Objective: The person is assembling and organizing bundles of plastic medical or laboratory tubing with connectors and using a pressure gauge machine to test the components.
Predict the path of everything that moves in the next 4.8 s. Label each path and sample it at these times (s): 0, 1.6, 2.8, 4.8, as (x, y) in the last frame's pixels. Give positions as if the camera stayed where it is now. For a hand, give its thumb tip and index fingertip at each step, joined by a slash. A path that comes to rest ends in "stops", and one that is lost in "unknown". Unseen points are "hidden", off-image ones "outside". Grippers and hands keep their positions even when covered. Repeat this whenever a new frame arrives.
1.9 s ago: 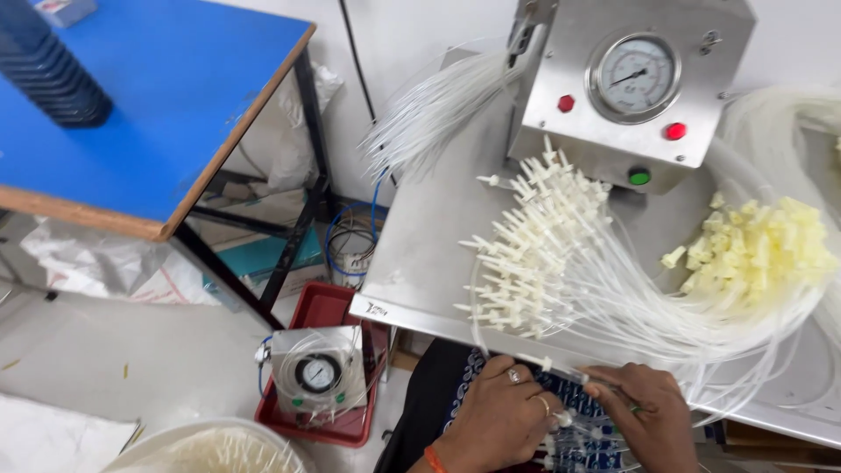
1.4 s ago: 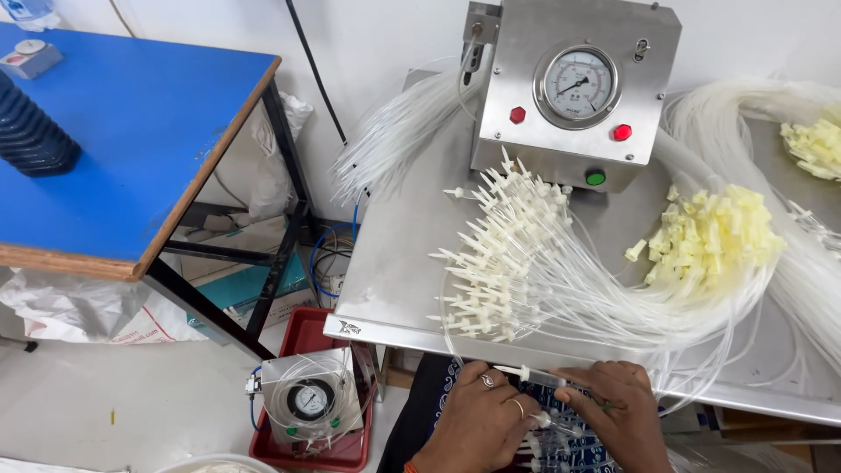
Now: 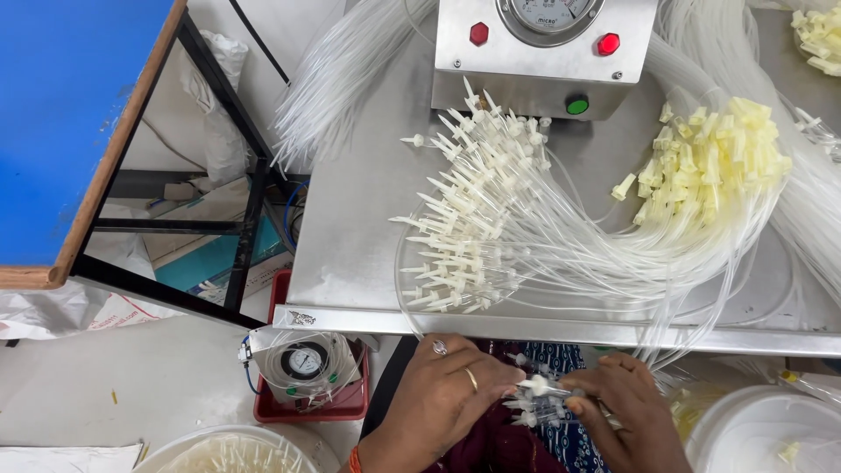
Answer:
clear air test hose: (398, 276) (377, 281) (391, 271) (376, 269)
clear tube with white spike: (552, 388) (530, 369) hidden hidden
clear tube with white spike: hidden hidden (530, 379) (531, 357)
left hand: (509, 389)/(517, 375) (507, 377)/(503, 368) (495, 382)/(501, 368) (493, 353)/(496, 351)
right hand: (570, 397)/(565, 382) (611, 369)/(597, 352) (545, 383)/(540, 362) unknown

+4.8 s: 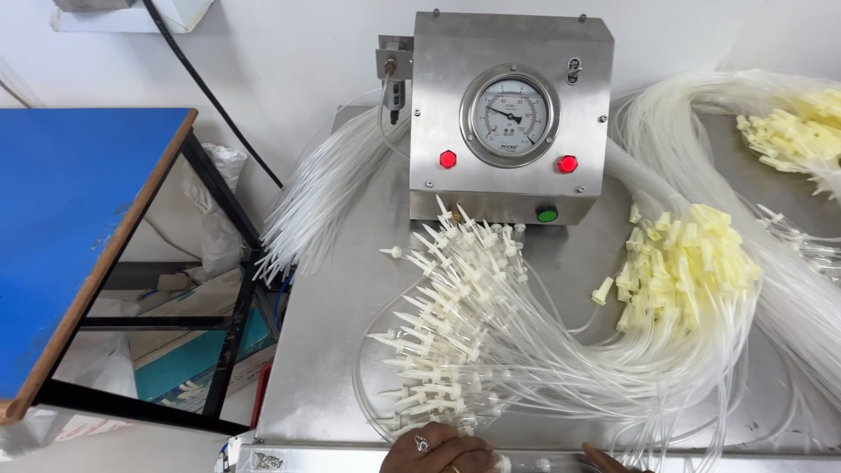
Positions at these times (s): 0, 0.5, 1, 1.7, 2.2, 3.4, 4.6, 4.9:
clear air test hose: (357, 372) (356, 373) (356, 377) (384, 380) (360, 380) (363, 367) (379, 386) (390, 404)
clear tube with white spike: hidden hidden hidden (488, 404) (533, 453) (534, 454) outside hidden
left hand: (482, 461)/(485, 458) (490, 458)/(487, 460) (492, 469)/(482, 467) outside (476, 459)/(466, 435) (503, 460)/(497, 456) outside outside

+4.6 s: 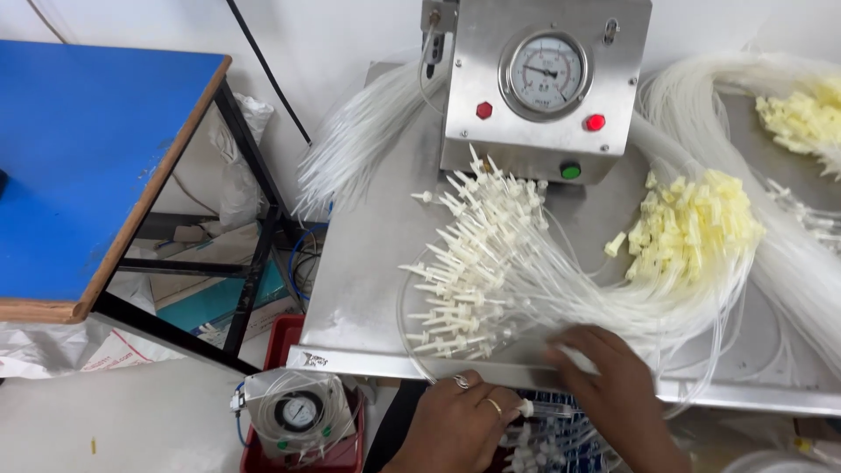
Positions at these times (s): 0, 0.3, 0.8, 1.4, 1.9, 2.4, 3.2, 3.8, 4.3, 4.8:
clear air test hose: (399, 318) (407, 339) (400, 309) (388, 298) (391, 296) (392, 296) (403, 325) (401, 307) (385, 295) (390, 298)
clear tube with white spike: hidden (511, 361) (535, 409) (536, 385) (539, 381) (538, 380) hidden hidden hidden hidden
clear tube with white spike: hidden hidden hidden hidden hidden hidden (547, 415) (548, 409) (524, 397) (538, 400)
left hand: (511, 416)/(509, 410) (518, 464)/(500, 452) (496, 403)/(502, 400) (507, 384)/(506, 377) (510, 374)/(507, 370) (509, 381)/(506, 376) (524, 457)/(512, 422) (501, 404)/(500, 389) (486, 382)/(491, 375) (516, 386)/(503, 381)
right hand: (554, 355)/(555, 339) (508, 373)/(514, 345) (546, 414)/(537, 396) (607, 405)/(595, 388) (617, 390)/(603, 381) (617, 397)/(605, 381) (547, 408)/(526, 366) (554, 417)/(547, 396) (601, 410)/(613, 429) (621, 416)/(614, 407)

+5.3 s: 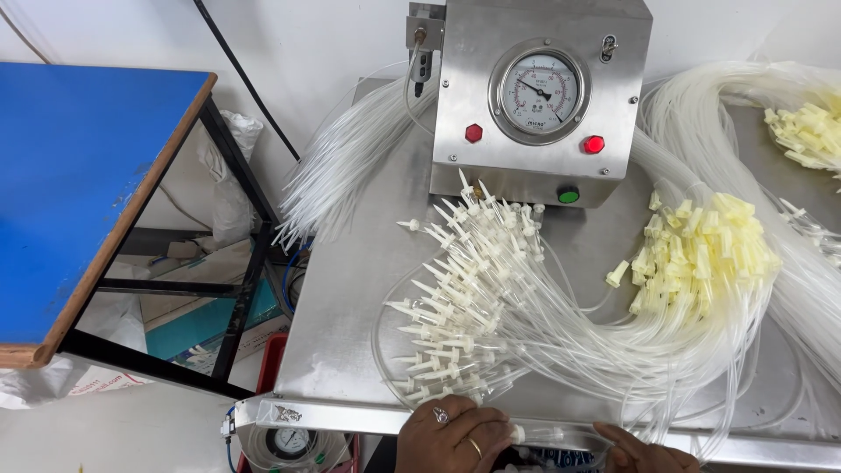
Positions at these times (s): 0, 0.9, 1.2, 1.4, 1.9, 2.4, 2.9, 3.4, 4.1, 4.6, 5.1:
clear air test hose: (374, 342) (393, 380) (391, 373) (363, 357) (367, 354) (367, 346) (359, 352) (356, 356) (396, 390) (388, 378) (378, 354)
bundle of tubes with white spikes and yellow connectors: (562, 335) (562, 335) (562, 335) (562, 335) (562, 335) (562, 335) (562, 335) (562, 335) (562, 335) (558, 363) (567, 365)
clear tube with white spike: (539, 434) outside hidden hidden hidden hidden hidden hidden hidden hidden hidden
clear tube with white spike: hidden hidden hidden hidden (534, 434) (517, 453) (520, 447) (515, 446) hidden hidden hidden
left hand: (512, 440)/(497, 434) outside outside (492, 447)/(497, 421) (471, 436)/(464, 419) (487, 460)/(483, 447) (488, 454)/(485, 452) (478, 448)/(480, 441) outside outside outside/(508, 467)
right hand: (633, 444)/(632, 449) (548, 362)/(551, 350) (479, 420)/(481, 342) (501, 377)/(509, 310) (557, 447)/(545, 415) (544, 469)/(533, 431) (621, 433)/(611, 415) (612, 415)/(601, 400) (576, 338)/(606, 291) (587, 373)/(578, 333) (580, 385)/(575, 340)

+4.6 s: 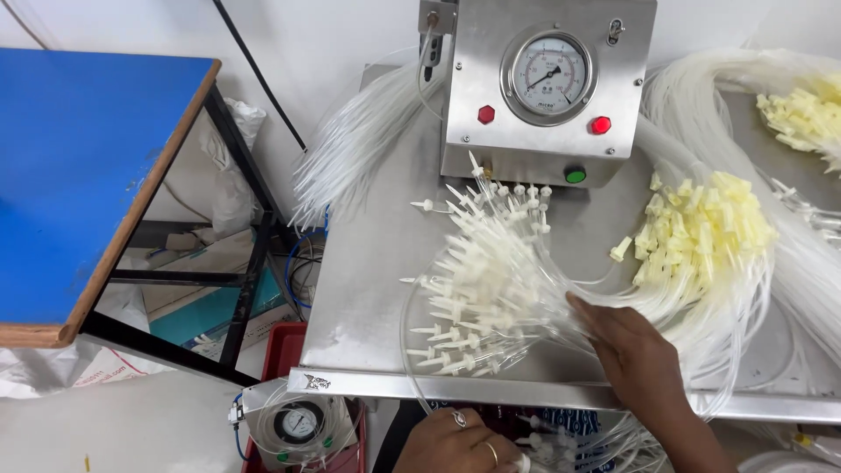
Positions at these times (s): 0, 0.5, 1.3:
clear air test hose: (402, 342) (393, 318) (383, 291)
bundle of tubes with white spikes and yellow connectors: (568, 313) (580, 307) (606, 297)
left hand: (516, 462)/(503, 458) (527, 428)/(521, 416) (543, 373)/(514, 350)
right hand: (591, 330)/(583, 292) (585, 340)/(580, 296) (552, 338)/(540, 325)

